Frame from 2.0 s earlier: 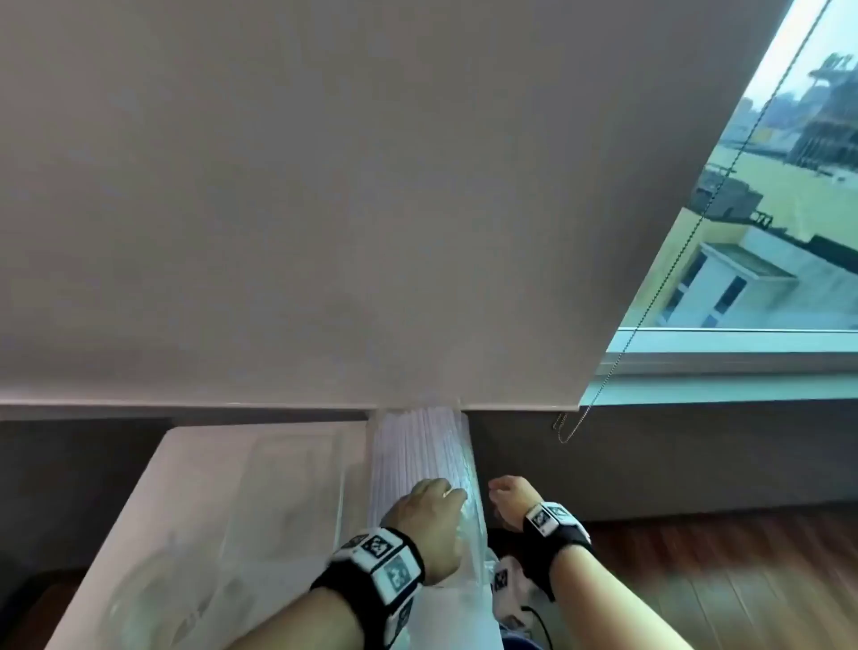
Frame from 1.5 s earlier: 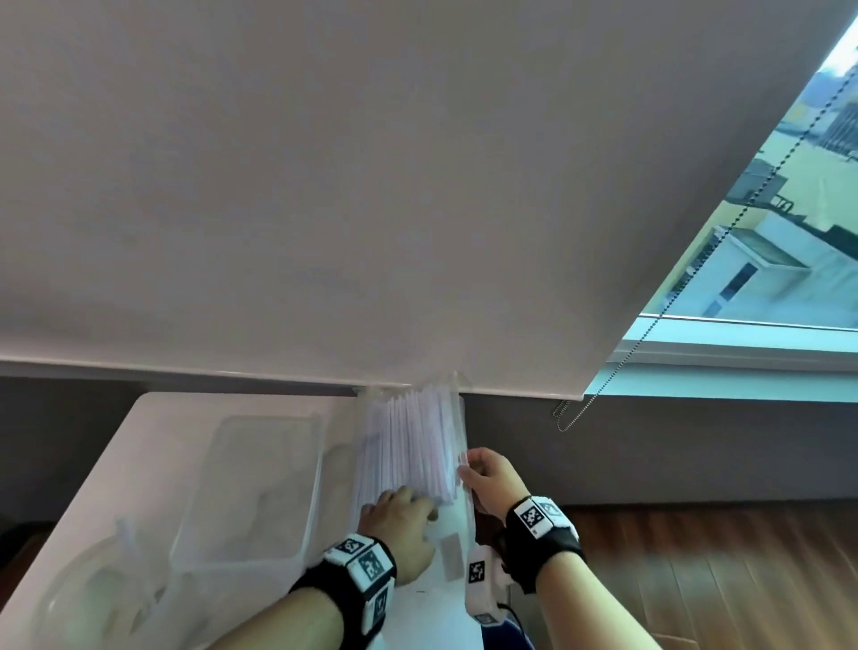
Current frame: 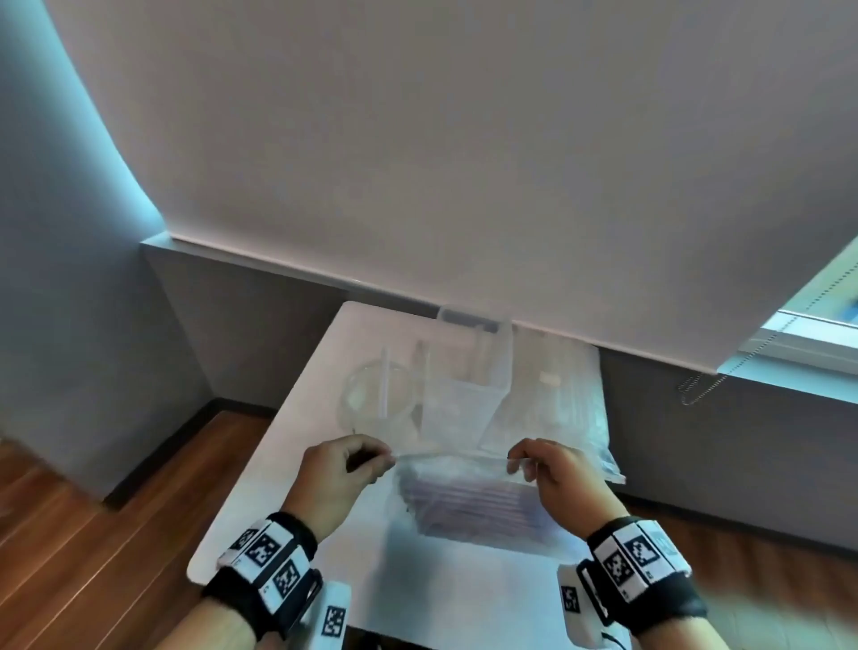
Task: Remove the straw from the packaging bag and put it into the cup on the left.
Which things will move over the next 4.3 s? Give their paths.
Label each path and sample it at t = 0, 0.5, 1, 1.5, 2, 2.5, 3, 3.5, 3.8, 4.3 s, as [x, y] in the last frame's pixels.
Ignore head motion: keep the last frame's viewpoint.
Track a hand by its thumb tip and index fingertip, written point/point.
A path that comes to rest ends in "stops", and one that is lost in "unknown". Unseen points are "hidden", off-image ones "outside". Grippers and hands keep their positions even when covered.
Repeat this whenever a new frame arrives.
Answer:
clear zip bag of wrapped straws: [480, 504] [422, 483] [432, 476] [426, 487] [420, 503] [427, 507] [436, 517] [442, 510] [436, 496] [413, 524]
left hand: [391, 462]/[390, 462] [380, 453]/[382, 457] [357, 443]/[360, 442] [307, 455]/[311, 454] [342, 462]/[344, 458] [347, 508]/[384, 501] [355, 509]/[390, 493] [343, 512]/[378, 492] [352, 511]/[367, 445] [366, 551]/[363, 462]
right hand: [553, 474]/[511, 474] [421, 461]/[413, 438] [446, 452]/[448, 453] [567, 471]/[568, 468] [532, 469]/[531, 471] [552, 507]/[503, 499] [527, 509]/[486, 461] [543, 526]/[510, 448] [539, 520]/[499, 440] [430, 525]/[400, 505]

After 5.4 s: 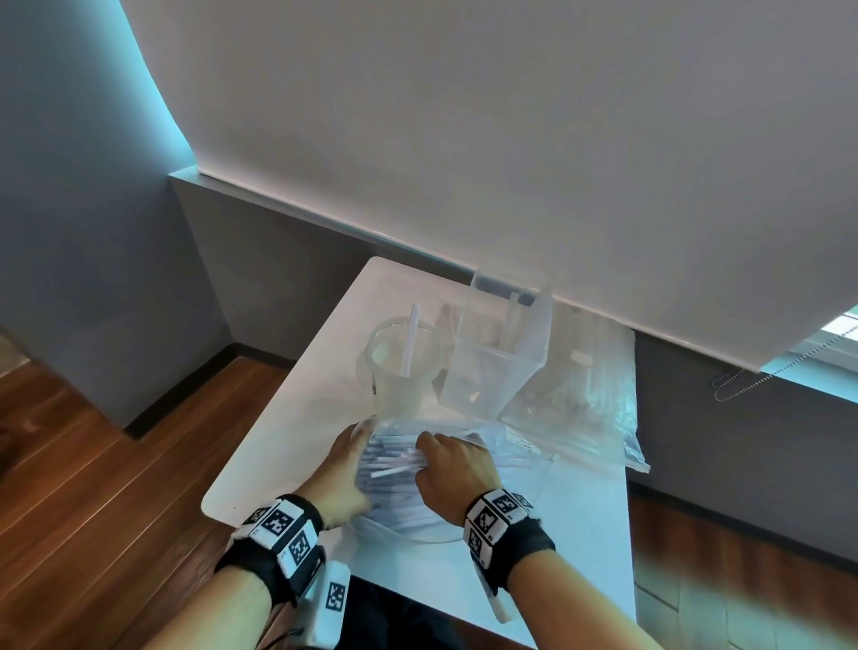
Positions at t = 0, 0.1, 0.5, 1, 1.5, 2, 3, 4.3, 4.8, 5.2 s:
clear zip bag of wrapped straws: [413, 482] [413, 491] [418, 484] [419, 480] [422, 478] [426, 475] [419, 459] [438, 472] stops
bunch of white wrapped straws: [413, 462] [416, 469] [427, 452] [438, 446] [448, 437] [473, 304] [393, 349] stops
left hand: [369, 505]/[375, 414] [372, 506]/[373, 415] [360, 502]/[372, 412] [365, 505]/[367, 413] [366, 501]/[367, 409] [359, 498]/[368, 408] [356, 511]/[360, 474] [374, 528]/[372, 462] stops
right hand: [427, 463]/[422, 447] [421, 462]/[420, 447] [419, 443]/[427, 456] [437, 431]/[441, 438] [441, 424]/[446, 437] [462, 306]/[460, 301] [413, 491]/[387, 492] [414, 520]/[409, 512] [431, 570]/[419, 545] [412, 527]/[412, 505]

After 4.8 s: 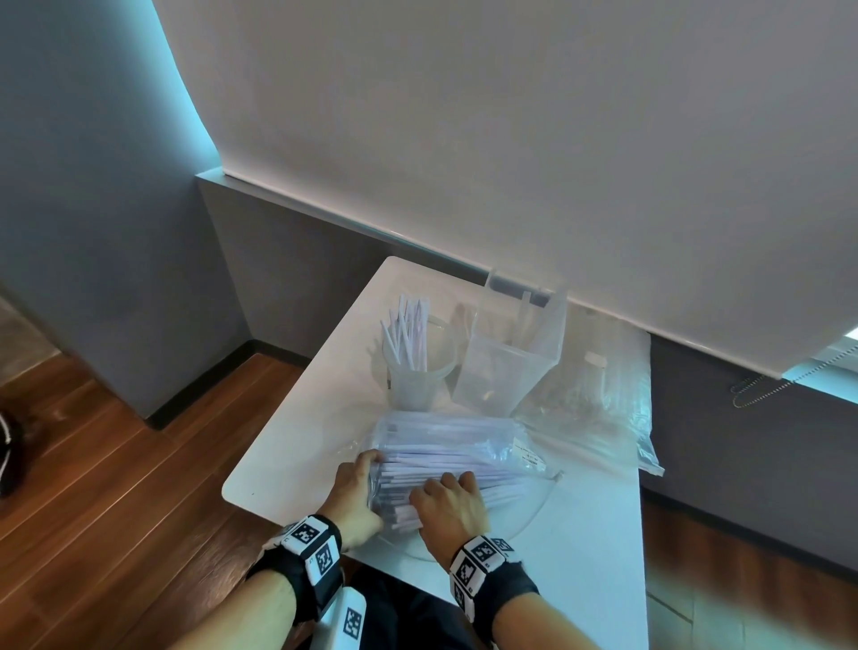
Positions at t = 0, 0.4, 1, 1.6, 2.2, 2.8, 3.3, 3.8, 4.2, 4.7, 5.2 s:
clear zip bag of wrapped straws: [450, 466] [448, 465] [434, 472] [436, 469] [448, 471] [455, 458] [452, 465] [450, 466] [450, 463] stops
bunch of white wrapped straws: hidden hidden [460, 469] [465, 457] [427, 331] hidden hidden hidden hidden hidden hidden
left hand: [383, 524]/[385, 454] [385, 522]/[386, 454] [398, 517]/[388, 454] [381, 492]/[383, 438] [382, 494]/[381, 429] [374, 496]/[381, 465] [378, 504]/[385, 464] [376, 505]/[381, 449] stops
right hand: [441, 563]/[430, 538] [424, 520]/[424, 499] [443, 437]/[458, 465] [457, 443]/[469, 459] [416, 315]/[446, 305] [420, 493]/[401, 482] [434, 512]/[417, 499] [433, 551]/[425, 539] [432, 554]/[428, 536] [435, 491]/[419, 475] [451, 512]/[427, 481]

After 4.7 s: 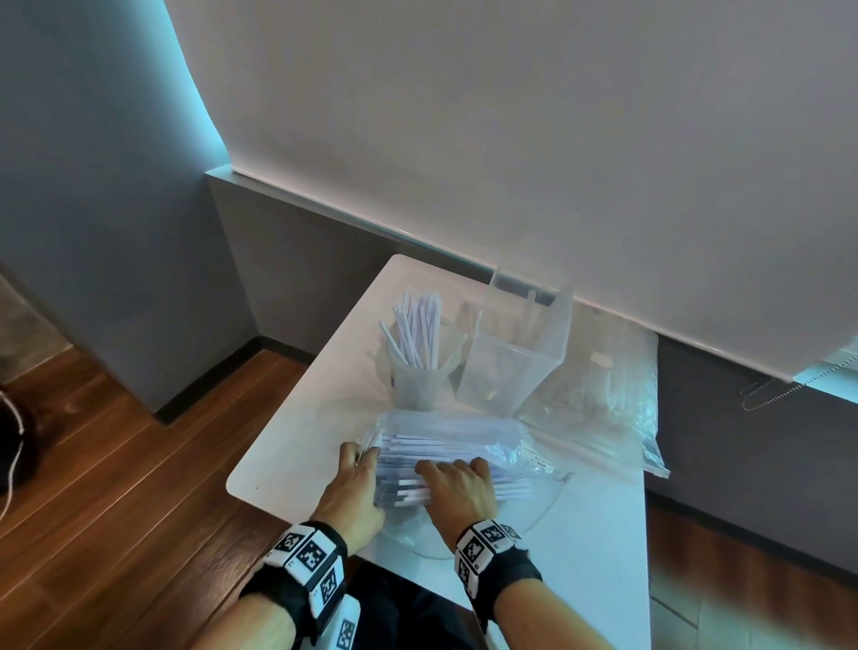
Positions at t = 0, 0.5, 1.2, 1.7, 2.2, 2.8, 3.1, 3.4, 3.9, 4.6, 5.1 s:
clear zip bag of wrapped straws: [453, 456] [453, 455] [452, 462] [431, 470] [448, 472] [449, 468] [448, 468] [460, 446] [450, 465] stops
bunch of white wrapped straws: [456, 490] [455, 482] [453, 501] [463, 474] [499, 338] [425, 337] hidden hidden hidden hidden hidden
left hand: [377, 504]/[384, 443] [378, 502]/[383, 444] [381, 497]/[384, 439] [379, 492]/[385, 438] [379, 492]/[385, 436] [380, 489]/[383, 432] [379, 489]/[384, 432] [372, 493]/[382, 476] [364, 514]/[374, 475] [355, 514]/[364, 455] [355, 514]/[364, 456]
right hand: [437, 489]/[422, 473] [453, 510]/[430, 478] [444, 502]/[422, 486] [438, 453]/[445, 471] [472, 320]/[477, 339] [428, 284]/[465, 252] [460, 271]/[450, 264] [411, 459]/[392, 459] [419, 503]/[407, 500] [415, 494]/[404, 486] [417, 521]/[406, 515]

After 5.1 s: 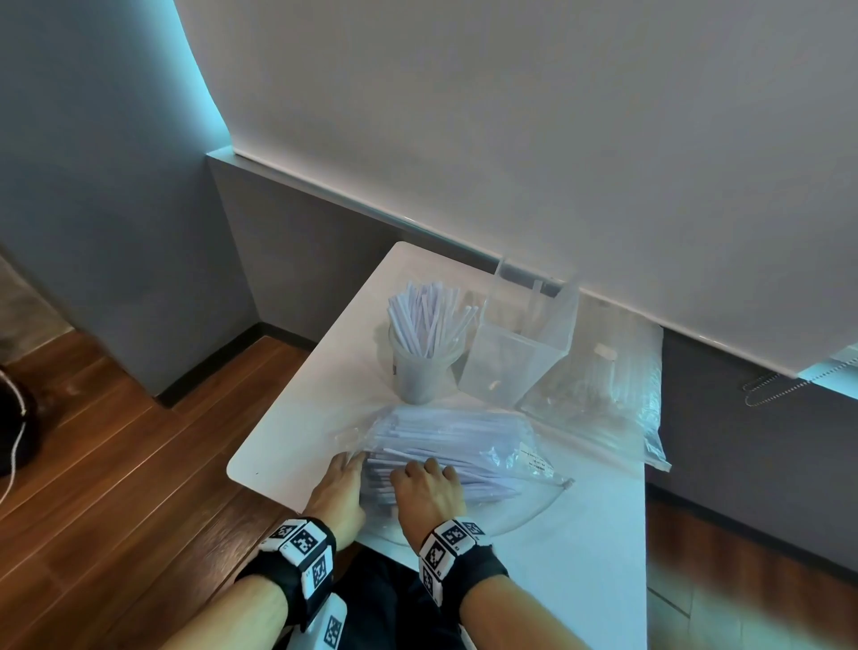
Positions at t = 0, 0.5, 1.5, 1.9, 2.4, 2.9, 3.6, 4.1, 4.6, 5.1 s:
clear zip bag of wrapped straws: [453, 456] [455, 457] [455, 459] [456, 456] [432, 454] [447, 467] [447, 468] [444, 464] [456, 449] [453, 452]
bunch of white wrapped straws: hidden hidden [436, 499] [441, 491] [442, 465] [498, 263] [432, 321] hidden hidden hidden
left hand: [355, 502]/[365, 444] [357, 498]/[366, 442] [357, 505]/[366, 446] [353, 496]/[365, 445] [363, 484]/[377, 438] [370, 485]/[380, 437] [368, 482]/[376, 432] [366, 474]/[371, 441] [362, 487]/[364, 440] [367, 486]/[367, 436]
right hand: [417, 509]/[406, 503] [412, 491]/[407, 478] [421, 500]/[410, 486] [413, 486]/[408, 469] [417, 455]/[441, 478] [483, 237]/[487, 246] [429, 294]/[441, 272] [406, 322]/[399, 290] [418, 472]/[406, 458] [424, 490]/[408, 484]

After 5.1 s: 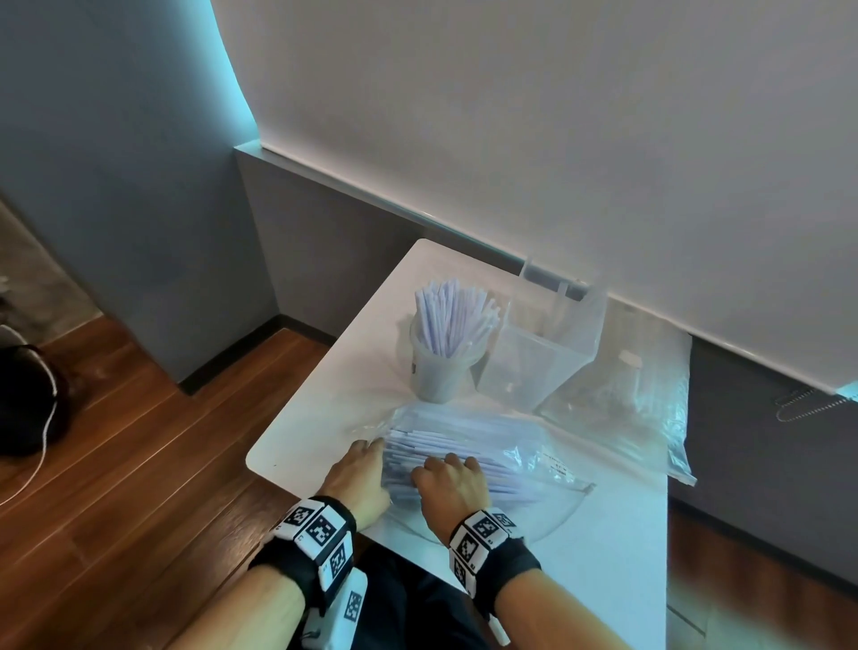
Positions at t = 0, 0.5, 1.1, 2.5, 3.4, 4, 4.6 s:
clear zip bag of wrapped straws: [471, 454] [471, 455] [470, 454] [446, 451] [467, 460] stops
bunch of white wrapped straws: hidden hidden hidden [467, 455] [487, 272] [485, 287] [474, 298]
left hand: [383, 484]/[385, 433] [387, 485]/[388, 428] [375, 490]/[388, 462] [382, 469]/[401, 422] stops
right hand: [439, 490]/[424, 484] [438, 492]/[425, 485] [444, 519]/[429, 509] [443, 444]/[451, 465] [472, 257]/[478, 266] [471, 269]/[478, 277] [452, 305]/[463, 297]

